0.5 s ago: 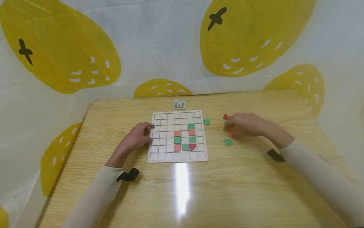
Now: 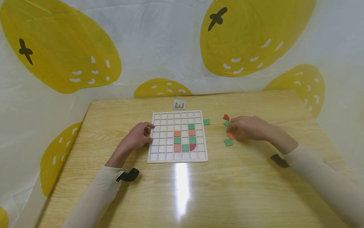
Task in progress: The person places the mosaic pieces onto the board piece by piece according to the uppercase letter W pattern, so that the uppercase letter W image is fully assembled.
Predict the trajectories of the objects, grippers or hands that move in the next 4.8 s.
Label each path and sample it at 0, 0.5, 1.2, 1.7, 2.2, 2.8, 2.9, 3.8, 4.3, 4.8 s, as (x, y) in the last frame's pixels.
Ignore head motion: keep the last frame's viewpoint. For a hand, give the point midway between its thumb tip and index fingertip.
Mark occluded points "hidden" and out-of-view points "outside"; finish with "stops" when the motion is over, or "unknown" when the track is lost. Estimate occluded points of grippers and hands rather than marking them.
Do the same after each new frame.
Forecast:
orange square tile: (231, 136) (230, 135) (230, 135) (225, 129) (216, 126) (205, 126) (203, 126) (188, 126) (181, 128) (174, 131)
right hand: (237, 136) (235, 137) (236, 136) (230, 131) (219, 128) (208, 127) (207, 127) (192, 128) (185, 130) (177, 133)

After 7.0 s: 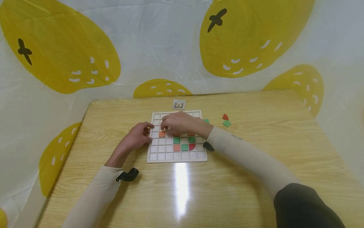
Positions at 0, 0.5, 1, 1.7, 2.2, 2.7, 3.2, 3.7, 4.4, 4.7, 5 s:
right hand: (168, 134) (179, 130) (195, 126) (209, 122) (218, 121) (228, 123) (233, 125) (233, 127) (231, 128) (229, 127) (225, 126)

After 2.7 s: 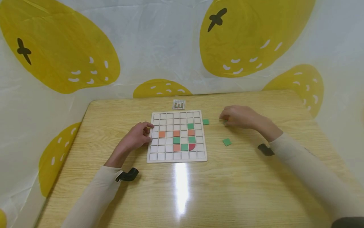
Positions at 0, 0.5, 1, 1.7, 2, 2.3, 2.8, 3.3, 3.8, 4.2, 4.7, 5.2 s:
green square tile: (227, 124) (227, 124) (226, 125) (225, 125) (223, 125) (220, 124) (208, 125) (194, 128) (185, 132) (179, 136) (171, 142) (169, 146)
right hand: (228, 123) (233, 126) (233, 127) (231, 128) (229, 127) (225, 126) (212, 127) (199, 130) (189, 133) (182, 137) (174, 143) (172, 148)

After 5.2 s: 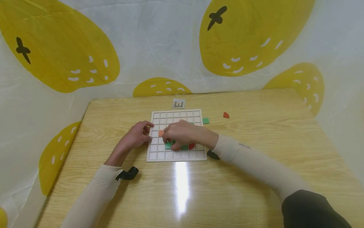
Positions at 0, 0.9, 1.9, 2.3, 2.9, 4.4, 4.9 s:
red quarter-circle tile: (226, 115) (226, 115) (226, 115) (226, 115) (223, 117) (219, 121) (218, 122)
right hand: (172, 147) (184, 138) (227, 116) (233, 115) (230, 118) (224, 124) (223, 125)

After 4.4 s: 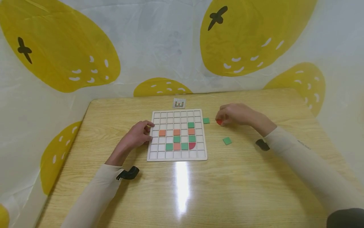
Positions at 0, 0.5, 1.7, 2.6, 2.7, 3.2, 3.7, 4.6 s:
red quarter-circle tile: (220, 122) (219, 123) (193, 128) (171, 138) (169, 139) (163, 145) stops
right hand: (224, 124) (223, 125) (197, 130) (174, 141) (173, 142) (168, 146) (166, 149) (178, 142)

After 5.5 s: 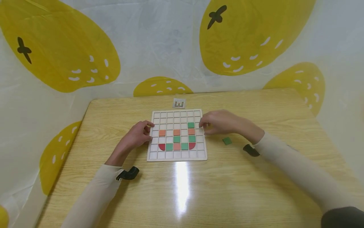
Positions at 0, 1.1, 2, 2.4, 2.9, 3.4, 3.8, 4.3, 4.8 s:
green square tile: (227, 141) (227, 141) (226, 142) (226, 142) (226, 141) (222, 138) (216, 133) (203, 131) hidden
right hand: (207, 131) (227, 138) (231, 143) (232, 144) (231, 144) (227, 140) (221, 135) (208, 133) unknown

